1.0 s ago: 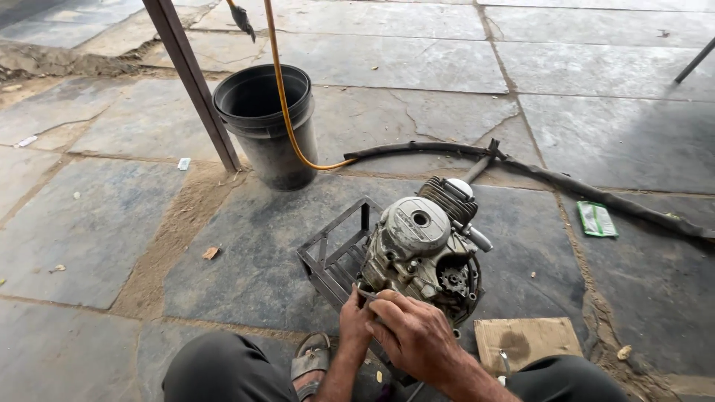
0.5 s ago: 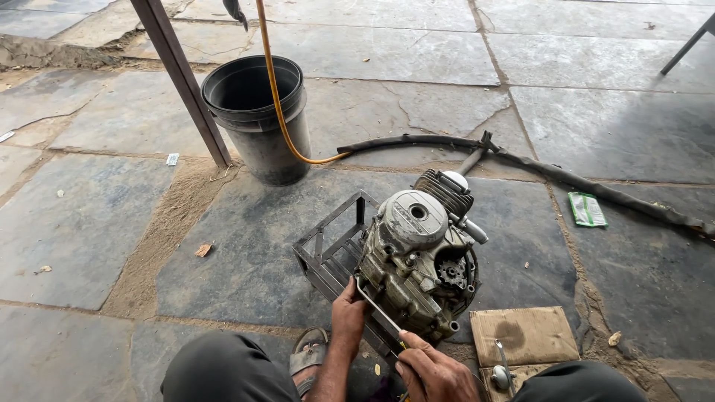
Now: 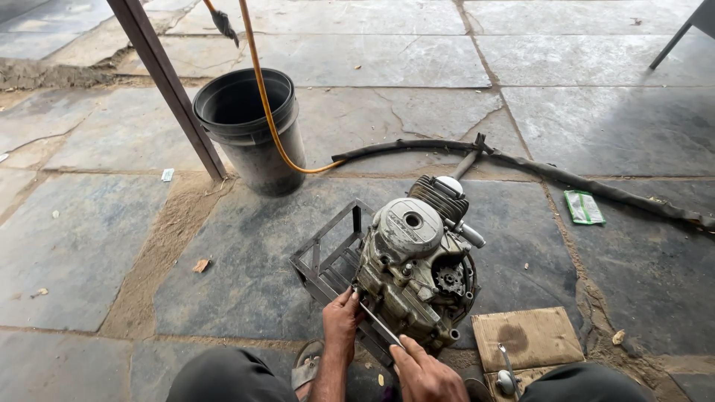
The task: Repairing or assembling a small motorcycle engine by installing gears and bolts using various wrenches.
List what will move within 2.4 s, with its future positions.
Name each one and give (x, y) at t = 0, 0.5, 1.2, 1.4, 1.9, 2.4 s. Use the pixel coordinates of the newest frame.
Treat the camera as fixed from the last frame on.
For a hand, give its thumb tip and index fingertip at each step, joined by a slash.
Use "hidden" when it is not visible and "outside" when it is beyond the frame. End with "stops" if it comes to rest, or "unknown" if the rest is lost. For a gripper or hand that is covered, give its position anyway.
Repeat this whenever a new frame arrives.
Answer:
right hand: (400, 363)/(397, 346) (373, 369)/(381, 326) (381, 381)/(389, 332) (383, 380)/(391, 333) (399, 371)/(395, 343) (421, 365)/(414, 342)

